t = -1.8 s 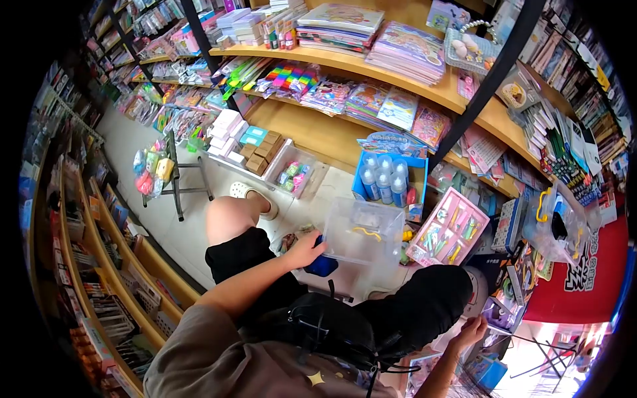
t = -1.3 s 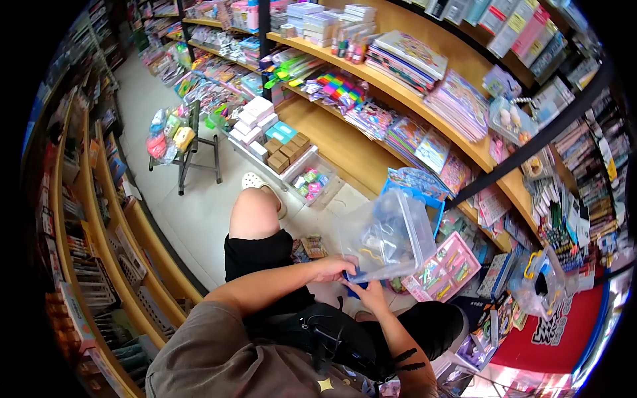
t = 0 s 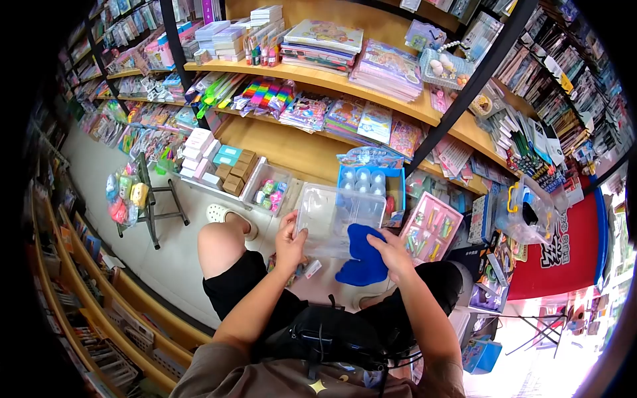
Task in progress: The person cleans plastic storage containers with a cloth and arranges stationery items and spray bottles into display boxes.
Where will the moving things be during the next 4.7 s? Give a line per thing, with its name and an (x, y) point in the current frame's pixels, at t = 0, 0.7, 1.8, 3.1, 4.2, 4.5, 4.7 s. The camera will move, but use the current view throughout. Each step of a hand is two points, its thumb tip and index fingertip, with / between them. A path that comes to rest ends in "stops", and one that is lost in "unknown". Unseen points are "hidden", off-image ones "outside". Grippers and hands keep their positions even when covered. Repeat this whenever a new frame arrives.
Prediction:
blue cleaning cloth: (363, 259) (391, 300) (465, 370) (469, 371) (358, 281) (381, 271) (368, 229)
empty clear plastic container: (340, 221) (359, 220) (502, 361) (499, 366) (338, 218) (345, 217) (346, 221)
left hand: (305, 231)/(301, 237) (317, 222)/(321, 212) (469, 309)/(467, 308) (475, 311)/(478, 311) (307, 215)/(299, 200) (312, 215)/(309, 206) (320, 221)/(315, 210)
right hand: (371, 235)/(367, 233) (414, 256)/(388, 270) (484, 371)/(482, 363) (489, 377)/(487, 380) (369, 252)/(365, 253) (391, 246)/(380, 246) (379, 222)/(381, 212)

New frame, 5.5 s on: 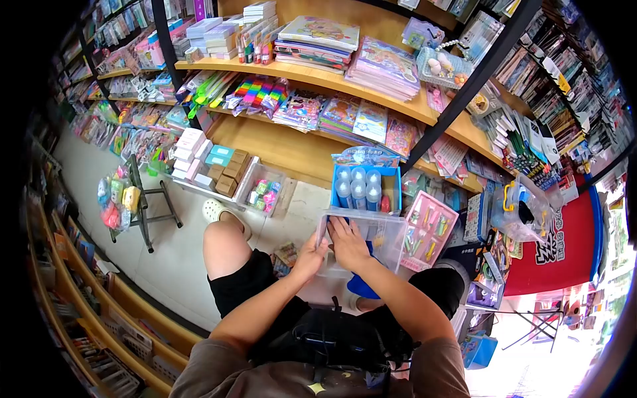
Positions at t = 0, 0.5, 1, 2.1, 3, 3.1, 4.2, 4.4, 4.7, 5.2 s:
blue cleaning cloth: (361, 281) (360, 263) (353, 273) (340, 282) (358, 277) (358, 281) (377, 274) (383, 270) (374, 257) (343, 256)
empty clear plastic container: (362, 245) (356, 244) (354, 239) (346, 229) (267, 176) (271, 179) (416, 217) (415, 215) (411, 207) (400, 214)
clear bin of packaged stationery: (285, 261) (285, 261) (285, 261) (285, 261) (285, 261) (285, 261) (285, 261) (289, 262) (292, 257) (288, 228)
left hand: (327, 240)/(324, 225) (322, 241)/(321, 227) (317, 240)/(317, 219) (303, 226)/(303, 216) (272, 211)/(281, 204) (283, 214)/(289, 209) (270, 256)/(268, 256) (270, 257)/(269, 258) (276, 252)/(275, 253) (265, 225)/(267, 227)
right hand: (332, 244)/(330, 224) (347, 244)/(365, 219) (345, 243)/(352, 236) (323, 265)/(314, 260) (375, 238)/(362, 247) (364, 245)/(357, 247) (405, 248)/(401, 247) (403, 247)/(401, 245) (400, 238)/(398, 234) (374, 243)/(371, 238)

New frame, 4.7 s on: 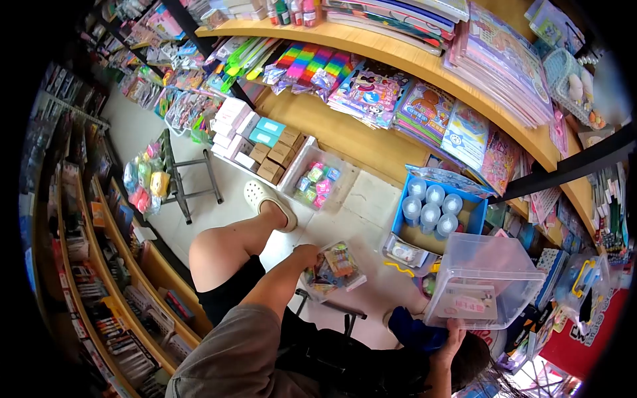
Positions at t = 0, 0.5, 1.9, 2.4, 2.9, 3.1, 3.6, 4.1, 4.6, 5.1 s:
blue cleaning cloth: (416, 330) (375, 341) (350, 334) (344, 351) (333, 335) (334, 335) (336, 345) (328, 337) (348, 348) (249, 262)
empty clear plastic container: (484, 282) (464, 307) (404, 300) (402, 325) (420, 315) (422, 311) (415, 329) (413, 318) (419, 321) (251, 144)
clear bin of packaged stationery: (332, 271) (333, 242) (152, 232) (207, 239) (204, 243) stops
clear bin of colorful small items: (320, 182) (320, 182) (320, 182) (320, 182) (320, 182) (320, 182) (314, 182) (253, 208) (242, 199) (207, 199)
left hand: (316, 262)/(314, 262) (308, 231)/(310, 234) (152, 234)/(155, 233) (199, 248)/(197, 253) (215, 212)/(216, 212) (260, 199)/(262, 205) (295, 197)/(298, 203) (225, 210)/(227, 213) (221, 186)/(219, 186) (171, 145)/(189, 139)
right hand: (453, 322)/(455, 309) (417, 339)/(419, 325) (370, 326)/(371, 322) (362, 345)/(363, 338) (377, 339)/(376, 335) (377, 335)/(377, 331) (369, 345)/(370, 340) (368, 338)/(371, 332) (377, 340)/(378, 334) (243, 218)/(261, 228)

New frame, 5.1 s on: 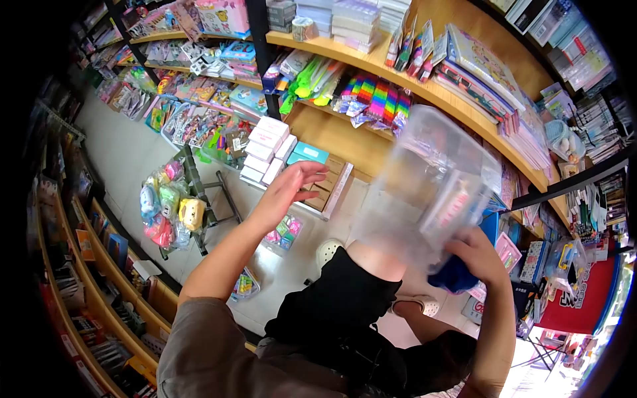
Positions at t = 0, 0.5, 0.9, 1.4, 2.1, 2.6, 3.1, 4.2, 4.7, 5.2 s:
blue cleaning cloth: (454, 275) (429, 273) (452, 322) (443, 334) (458, 314) (466, 312) (471, 314) (419, 333) (419, 320) (420, 321)
empty clear plastic container: (428, 189) (267, 219) (273, 231) (272, 222) (300, 240) (300, 240) (300, 240) (300, 240) (300, 240) hidden
blue display box of spray bottles: (492, 217) (492, 217) (492, 217) (492, 217) (492, 217) (482, 237) (487, 266) (423, 315) (435, 309) (440, 299)
left hand: (306, 176)/(317, 170) (235, 217)/(236, 204) (240, 225)/(240, 218) (256, 206)/(247, 194) (445, 237)/(435, 231) (441, 240)/(440, 234) (434, 258)/(435, 250) (375, 300)/(366, 296) (413, 286)/(410, 279) (416, 279)/(407, 277)
right hand: (447, 246)/(449, 251) (429, 240)/(430, 238) (476, 290)/(467, 293) (479, 312)/(465, 313) (483, 293)/(471, 295) (486, 296)/(476, 296) (498, 303)/(488, 302) (425, 324)/(427, 322) (416, 300)/(423, 299) (411, 295)/(418, 294)

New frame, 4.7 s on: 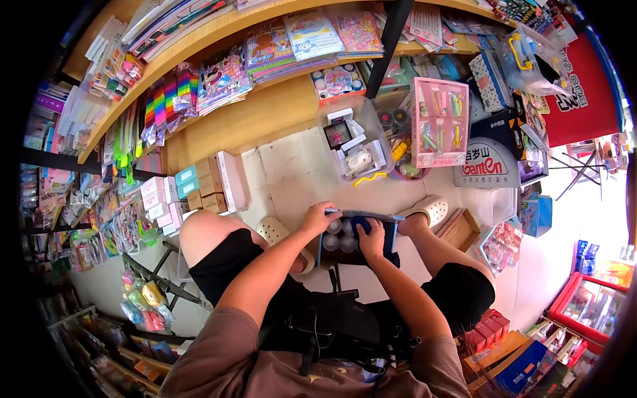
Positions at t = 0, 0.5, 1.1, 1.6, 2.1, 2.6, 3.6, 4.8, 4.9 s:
blue cleaning cloth: (378, 244) (385, 242) (386, 238) (386, 241) (389, 245) (391, 245) (389, 242) (391, 253) (390, 254)
right hand: (358, 227)/(366, 219) (355, 222)/(362, 216) (368, 223)/(381, 220) (380, 222)/(387, 218) (353, 220)/(362, 222) (362, 227)/(368, 221) (370, 232)/(376, 221) (356, 239)/(364, 235) (358, 238)/(366, 235)

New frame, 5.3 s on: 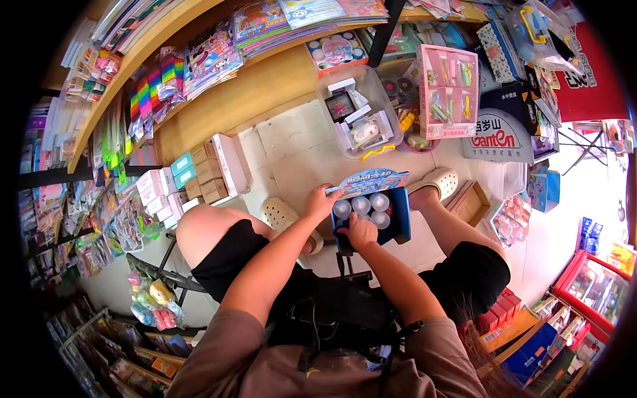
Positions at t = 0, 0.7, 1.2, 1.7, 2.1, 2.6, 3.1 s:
blue cleaning cloth: (346, 241) (345, 228) (401, 241) (430, 206) (444, 186) (424, 170) (434, 194)
blue display box of spray bottles: (370, 213) (371, 211) (369, 216) (371, 217) (349, 207) (219, 181) (169, 188)
left hand: (343, 190)/(335, 192) (344, 193)/(334, 190) (338, 216)/(325, 203) (336, 223)/(326, 212) (312, 220)/(305, 208) (182, 209)/(184, 193) (144, 204)/(142, 199)
right hand: (342, 228)/(354, 221) (346, 202)/(354, 212) (401, 220)/(403, 217) (450, 183)/(447, 183) (471, 154)/(466, 153) (459, 131)/(453, 131) (463, 160)/(460, 158)

